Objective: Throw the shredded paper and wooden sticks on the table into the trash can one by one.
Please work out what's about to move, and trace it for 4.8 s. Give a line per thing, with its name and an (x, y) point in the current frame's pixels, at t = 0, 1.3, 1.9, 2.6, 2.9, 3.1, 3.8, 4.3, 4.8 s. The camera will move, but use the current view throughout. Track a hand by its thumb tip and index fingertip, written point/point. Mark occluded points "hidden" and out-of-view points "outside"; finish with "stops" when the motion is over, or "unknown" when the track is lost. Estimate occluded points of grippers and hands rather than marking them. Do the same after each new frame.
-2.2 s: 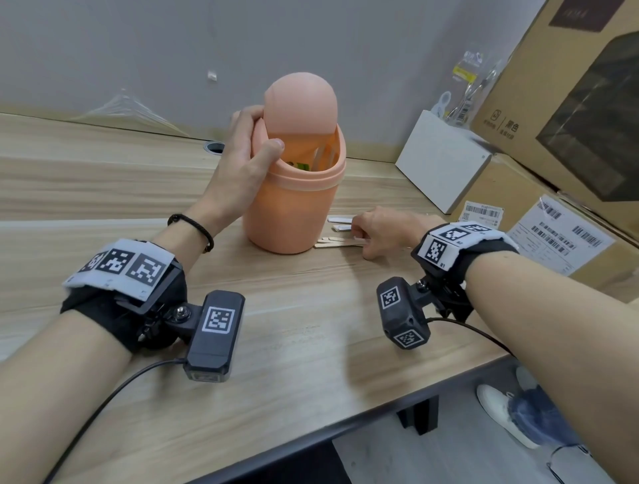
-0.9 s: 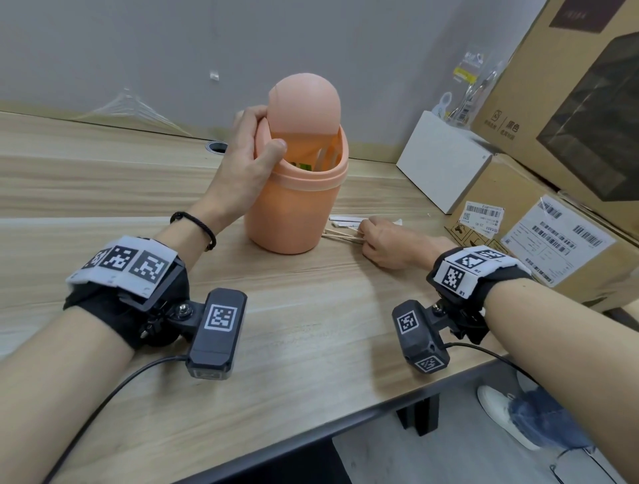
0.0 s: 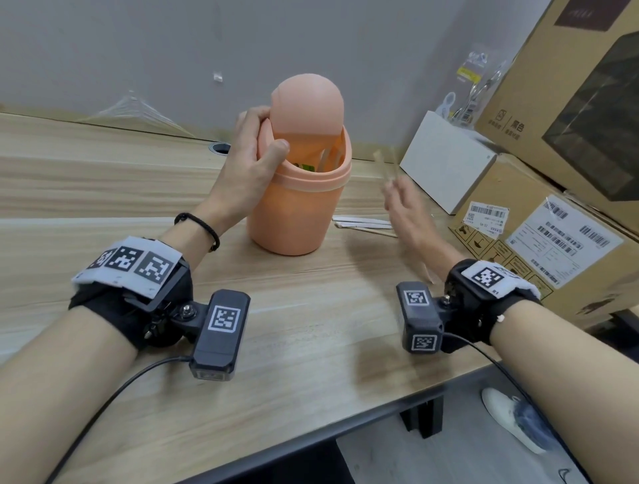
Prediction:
bunch of wooden sticks and wrappers: (391, 185) (391, 218) (389, 218) (396, 216) (390, 201) (404, 142) (351, 142) (346, 155) (339, 158)
right hand: (385, 183)/(383, 197) (388, 162)/(400, 187) (387, 155)/(393, 182) (395, 171)/(392, 207) (398, 160)/(390, 199) (418, 90)/(396, 141) (341, 108)/(352, 138) (315, 154)/(341, 131) (347, 142)/(346, 137)

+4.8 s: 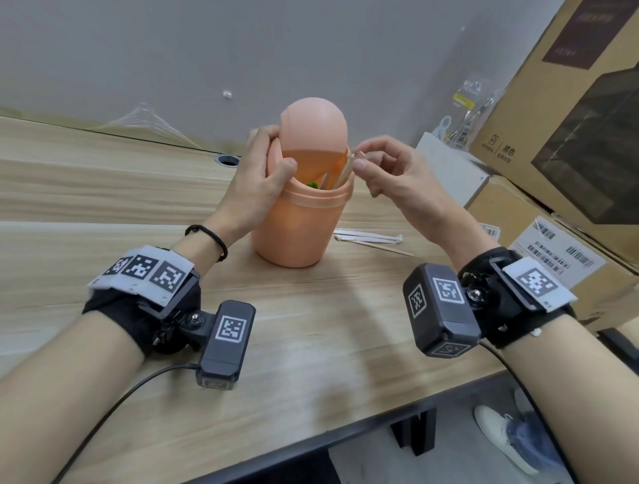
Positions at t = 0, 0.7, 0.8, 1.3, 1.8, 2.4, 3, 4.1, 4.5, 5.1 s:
bunch of wooden sticks and wrappers: (342, 176) (339, 177) (340, 176) (339, 177) (334, 177) (328, 177) (332, 179) (337, 179) (334, 182) (339, 185)
right hand: (351, 161)/(350, 156) (348, 149)/(335, 167) (346, 154)/(338, 166) (345, 150)/(342, 167) (339, 162)/(343, 164) (345, 155)/(344, 134) (341, 163)/(340, 144) (352, 157)/(353, 156) (362, 165)/(351, 149) (351, 183)/(348, 168)

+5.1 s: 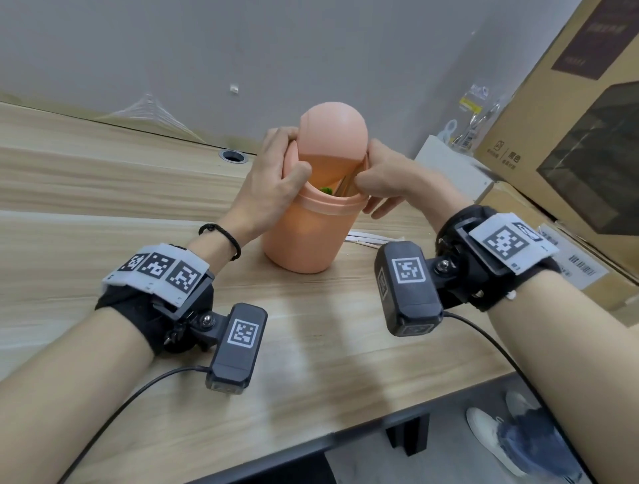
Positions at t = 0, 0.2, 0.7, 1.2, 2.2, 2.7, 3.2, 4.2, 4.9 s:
peach swing-lid trash can: (316, 204) (316, 204) (319, 204) (319, 204) (321, 202) (323, 201) (325, 196) (313, 192) (312, 191)
bunch of white paper-wrapped sticks: (374, 239) (374, 239) (374, 239) (374, 239) (374, 239) (373, 236) (367, 229) (399, 108) (360, 168)
left hand: (304, 162)/(308, 144) (308, 163)/(308, 143) (310, 165)/(306, 157) (315, 162)/(308, 152) (308, 162)/(302, 122) (303, 162)/(322, 119) (322, 153)/(322, 118) (322, 147)/(318, 115) (321, 153)/(325, 105)
right hand: (359, 185)/(356, 168) (372, 176)/(356, 177) (369, 174)/(361, 185) (352, 172)/(357, 168) (380, 219)/(372, 197) (367, 243)/(362, 232) (376, 244)/(366, 239) (404, 85)/(385, 104) (342, 155)/(355, 143)

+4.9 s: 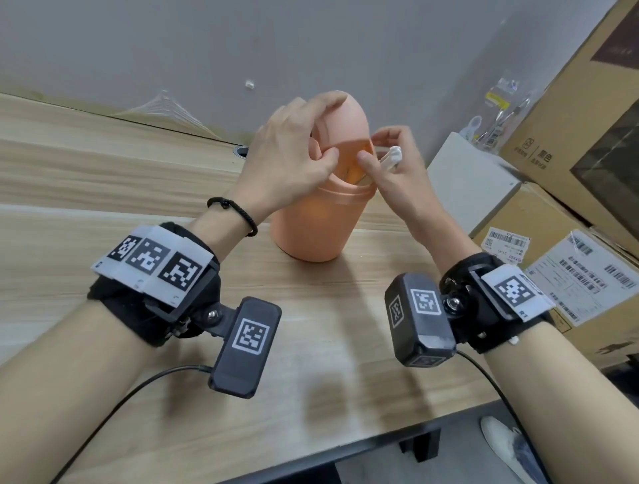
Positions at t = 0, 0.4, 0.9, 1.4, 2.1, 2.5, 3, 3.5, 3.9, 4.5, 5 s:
bunch of white paper-wrapped sticks: (375, 169) (375, 170) (370, 161) (362, 173) (358, 165) (356, 165) (354, 166) (357, 171) (358, 171) (346, 176) (340, 174)
right hand: (358, 153)/(371, 140) (376, 147)/(381, 163) (390, 122)/(371, 152) (359, 111)/(368, 150) (377, 158)/(361, 158) (375, 157)/(373, 149) (365, 155)/(370, 140) (366, 156)/(364, 164) (376, 157)/(371, 157) (359, 153)/(365, 138) (334, 175)/(342, 167)

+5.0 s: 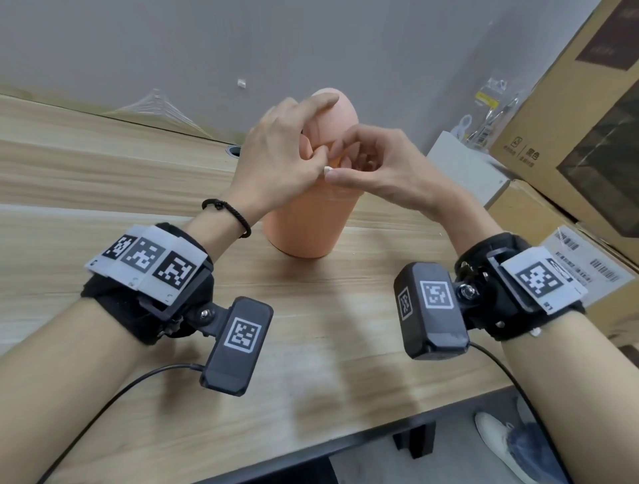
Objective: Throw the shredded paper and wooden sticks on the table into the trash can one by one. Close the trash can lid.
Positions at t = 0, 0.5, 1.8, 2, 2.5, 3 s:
peach swing-lid trash can: (313, 189) (316, 189) (310, 187) (305, 185) (300, 187) (250, 167)
bunch of white paper-wrapped sticks: (330, 171) (349, 165) (338, 173) (339, 171) hidden hidden
left hand: (322, 148)/(331, 98) (321, 148)/(331, 99) (319, 146)/(329, 94) (312, 149)/(319, 96) (295, 137)/(293, 103) (228, 115)/(236, 86)
right hand: (325, 172)/(333, 165) (359, 143)/(361, 153) (344, 157)/(356, 163) (342, 169)/(354, 166) (307, 196)/(346, 154) (246, 173)/(298, 140)

